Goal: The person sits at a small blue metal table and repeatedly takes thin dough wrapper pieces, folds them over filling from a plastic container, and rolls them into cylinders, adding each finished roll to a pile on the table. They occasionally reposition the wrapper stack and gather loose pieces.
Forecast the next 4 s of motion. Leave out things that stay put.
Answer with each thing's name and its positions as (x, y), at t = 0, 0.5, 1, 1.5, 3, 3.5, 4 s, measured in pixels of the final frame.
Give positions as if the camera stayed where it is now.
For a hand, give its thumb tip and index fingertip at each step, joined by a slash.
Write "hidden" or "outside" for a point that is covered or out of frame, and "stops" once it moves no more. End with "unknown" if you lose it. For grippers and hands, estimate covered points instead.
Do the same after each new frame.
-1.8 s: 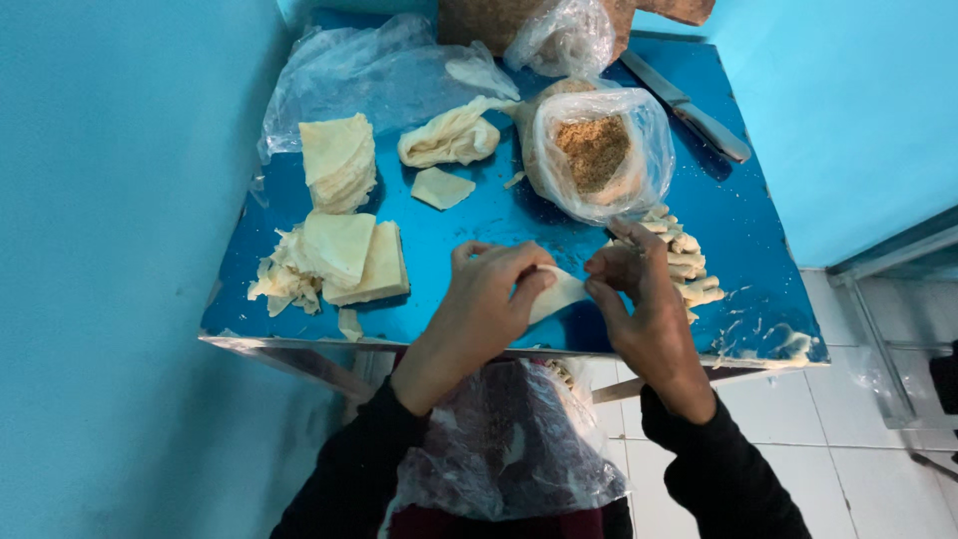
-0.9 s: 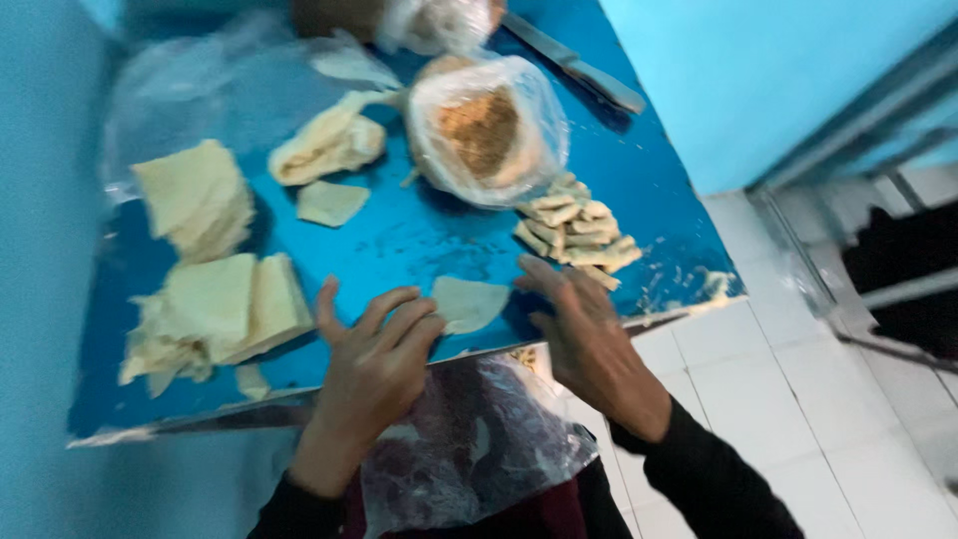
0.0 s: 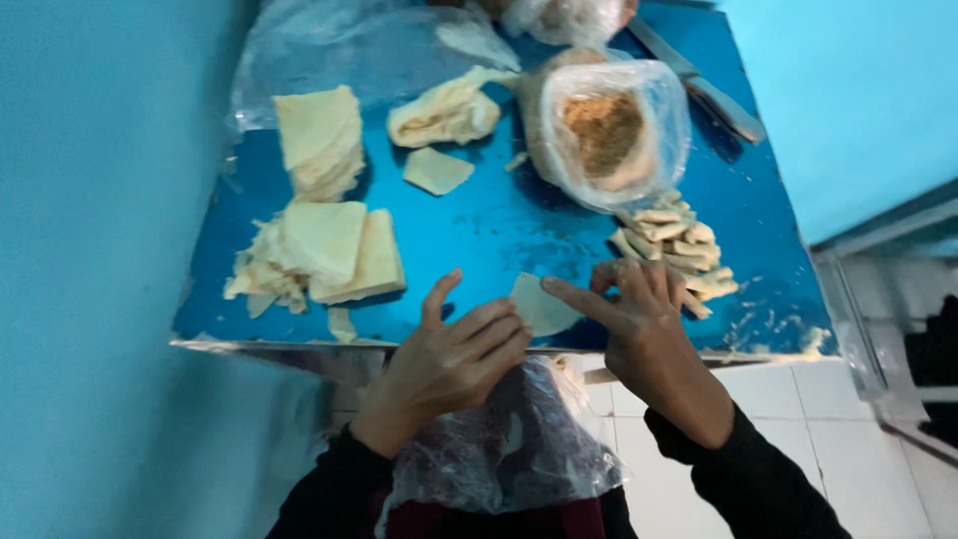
thin dough wrapper piece: (543, 305) (546, 306) (550, 305) (550, 305) (546, 301) (540, 295) (534, 289)
left hand: (520, 352)/(524, 335) (525, 353)/(527, 335) (523, 351)/(526, 331) (513, 309)/(499, 301) (510, 337)/(528, 313) (528, 326)/(533, 311) (525, 315)/(529, 302)
right hand: (605, 322)/(556, 284) (598, 314)/(549, 277) (613, 152)/(600, 120) (615, 119)/(630, 75) (586, 303)/(570, 247) (560, 343)/(545, 270) (552, 310)/(527, 246)

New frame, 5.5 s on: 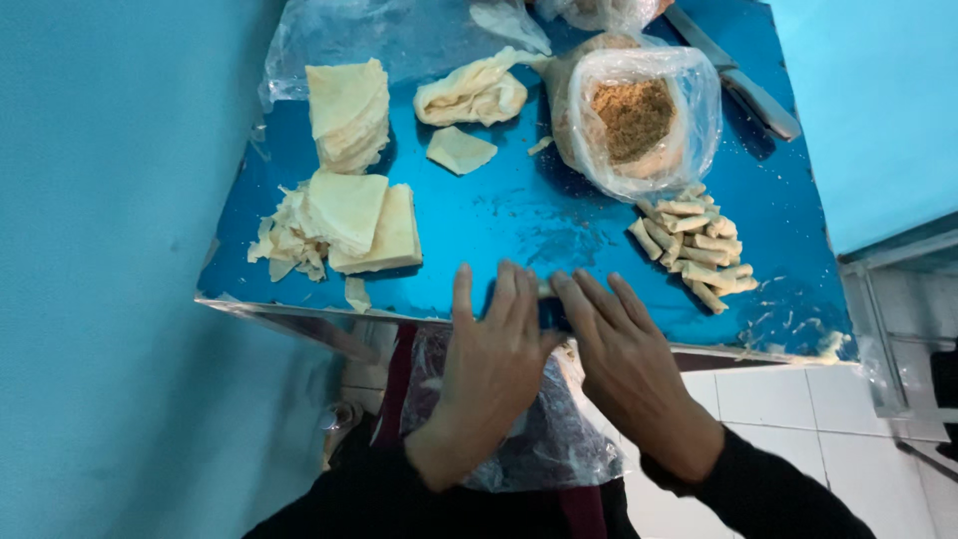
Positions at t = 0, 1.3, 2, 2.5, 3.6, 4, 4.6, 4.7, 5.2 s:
stack of dough wrappers: (346, 210) (450, 234) (384, 233) (374, 223) stops
thin dough wrapper piece: hidden hidden (586, 253) (579, 250) (542, 304) (549, 316) (557, 267) (560, 265) (569, 219)
thin dough wrapper piece: hidden hidden hidden hidden hidden hidden (430, 239) (458, 236) (458, 236)
left hand: (562, 333)/(532, 273) (429, 205)/(443, 192) (375, 233)/(361, 203) (522, 292)/(498, 241) (533, 310)/(516, 268) (535, 302)/(513, 269) (536, 289)/(532, 254) (557, 303)/(546, 259) (558, 216)/(558, 212)
right hand: (598, 336)/(562, 278) (488, 253)/(510, 170) (610, 242)/(614, 196) (613, 264)/(613, 213) (576, 303)/(605, 251) (581, 300)/(588, 254) (588, 275)/(585, 222) (592, 277)/(590, 221) (606, 220)/(621, 152)

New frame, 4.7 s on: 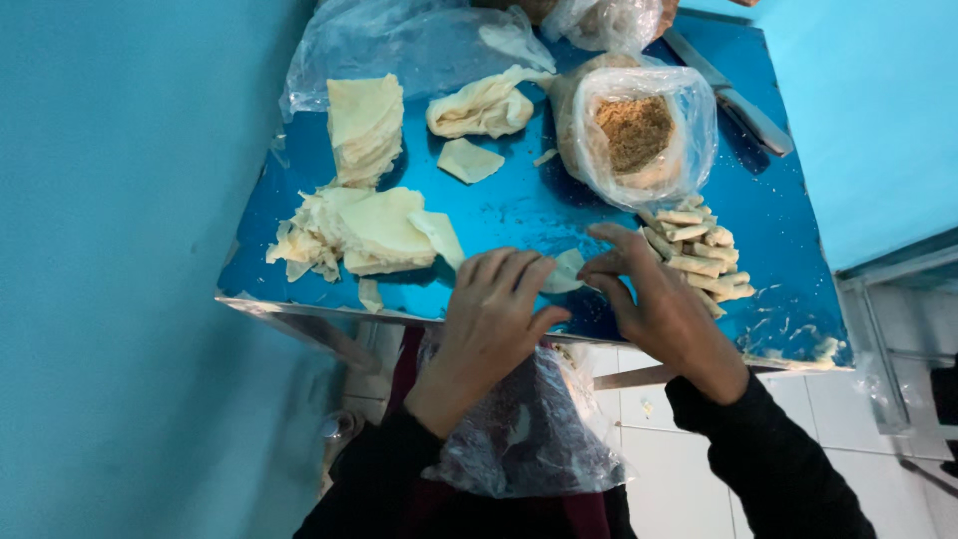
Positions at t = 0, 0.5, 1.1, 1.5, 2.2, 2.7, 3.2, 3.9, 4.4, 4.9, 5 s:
thin dough wrapper piece: (563, 273) (572, 228) (591, 216) (571, 301) (554, 310) (572, 305) (571, 299) (577, 301) (571, 299) stops
left hand: (561, 310)/(550, 267) (562, 225)/(562, 221) (559, 222)/(562, 217) (537, 316)/(545, 301) (526, 352)/(528, 315) (544, 350)/(550, 315) (553, 348)/(556, 316) (548, 334)/(543, 313) (539, 312)/(520, 297) (534, 305)/(521, 301) (537, 303)/(523, 301)
right hand: (594, 285)/(592, 230) (608, 229)/(622, 164) (615, 223)/(634, 160) (673, 322)/(659, 267) (848, 424)/(812, 369) (625, 316)/(571, 277) (604, 347)/(577, 290) (607, 148)/(627, 90) (580, 268)/(601, 227) (584, 313)/(582, 257) (606, 305)/(604, 252)

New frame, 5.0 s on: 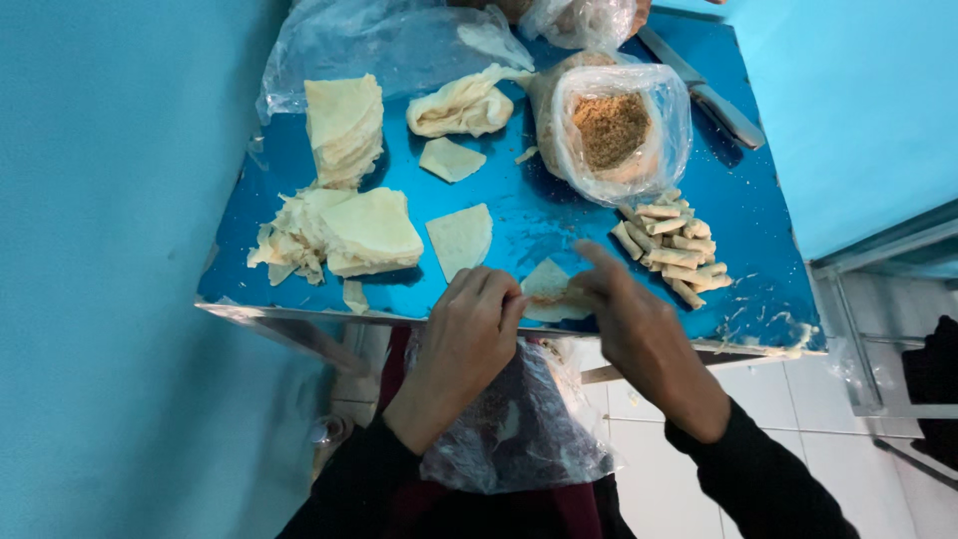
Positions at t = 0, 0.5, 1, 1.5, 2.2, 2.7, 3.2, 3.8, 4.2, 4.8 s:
thin dough wrapper piece: (552, 292) (560, 290) (554, 279) (549, 280) (547, 276) (546, 291) (549, 263) hidden hidden hidden
thin dough wrapper piece: (461, 240) (461, 240) (461, 240) (461, 240) (461, 240) (461, 240) (461, 240) (470, 221) (515, 280) (531, 273)
left hand: (523, 299)/(509, 297) (532, 309)/(536, 294) (527, 307)/(538, 296) (536, 324)/(542, 300) (530, 302)/(537, 286) (528, 335)/(526, 294) (480, 289)/(463, 249) (446, 298)/(446, 266) (516, 289)/(514, 273) (525, 296)/(516, 280)
right hand: (590, 299)/(587, 247) (607, 295)/(599, 237) (568, 323)/(564, 257) (582, 301)/(563, 250) (568, 290)/(563, 239) (589, 318)/(570, 276) (569, 273)/(565, 220) (477, 234)/(477, 205) (540, 275)/(557, 228) (544, 295)/(572, 245)

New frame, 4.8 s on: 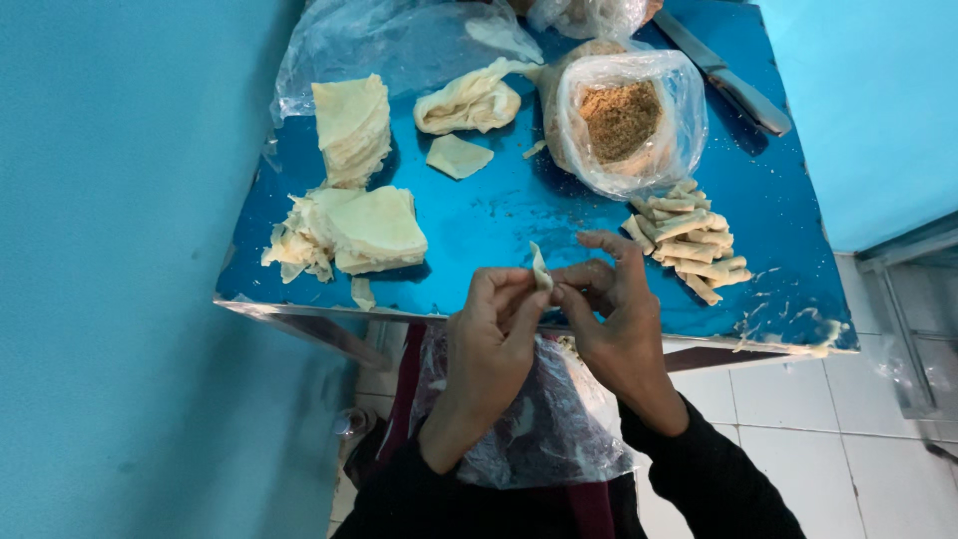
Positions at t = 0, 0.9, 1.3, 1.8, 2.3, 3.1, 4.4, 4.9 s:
thin dough wrapper piece: (542, 273) (583, 242) (548, 270) (545, 287) (545, 289) (555, 287) (535, 296) (549, 283)
thin dough wrapper piece: (539, 268) (430, 231) (452, 205) stops
left hand: (536, 292)/(528, 276) (415, 229)/(408, 215) (494, 290)/(506, 253) (521, 337)/(528, 313) (519, 347)/(527, 318) (529, 334)/(539, 314) (520, 310)/(501, 299) (519, 301)/(507, 299)
right hand: (557, 290)/(585, 240) (608, 228)/(626, 185) (599, 279)/(618, 232) (874, 392)/(831, 341) (789, 345)/(762, 326) (625, 314)/(581, 298) (545, 292)/(546, 267) (586, 283)/(586, 238)

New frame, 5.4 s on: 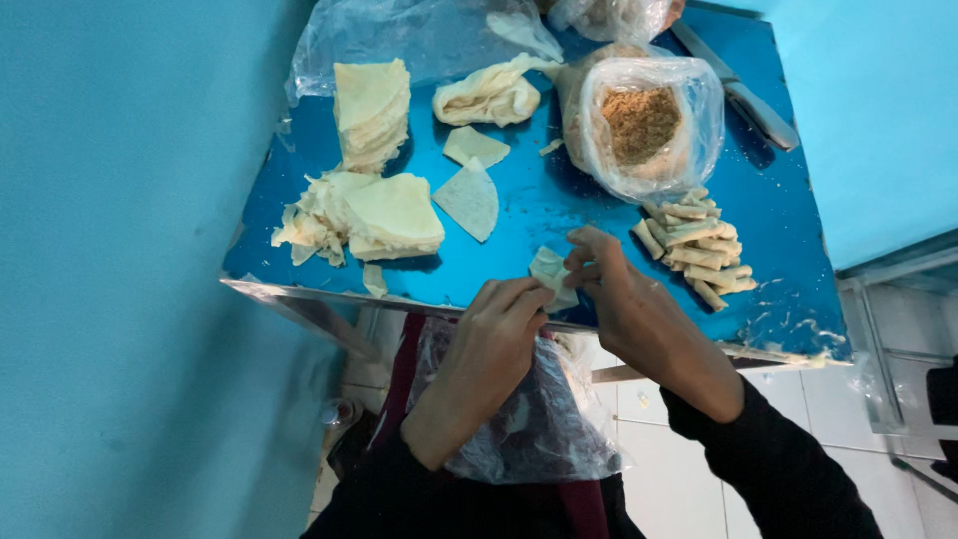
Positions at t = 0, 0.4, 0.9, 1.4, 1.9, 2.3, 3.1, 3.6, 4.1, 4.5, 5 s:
thin dough wrapper piece: (554, 279) (549, 265) (549, 264) (543, 261) (547, 284) (543, 264) hidden hidden hidden hidden hidden
thin dough wrapper piece: (470, 199) (470, 199) (470, 199) (470, 199) (470, 199) (470, 199) (565, 289) (572, 294) (559, 289) (557, 278) (549, 282)
left hand: (540, 318)/(547, 295) (530, 295)/(537, 285) (536, 305)/(534, 295) (526, 286)/(530, 274) (527, 323)/(524, 290) (505, 248)/(479, 211) (538, 259)/(549, 269) (555, 271)/(561, 278) (563, 264)/(564, 220) (520, 336)/(525, 307) (505, 348)/(518, 310)
right hand: (592, 287)/(577, 238) (560, 293)/(543, 235) (572, 296)/(562, 249) (571, 274)/(555, 223) (576, 299)/(563, 268) (603, 290)/(568, 218) (600, 285)/(627, 205) (599, 286)/(605, 227) (582, 289)/(616, 225) (857, 392)/(823, 341) (853, 423)/(818, 348)

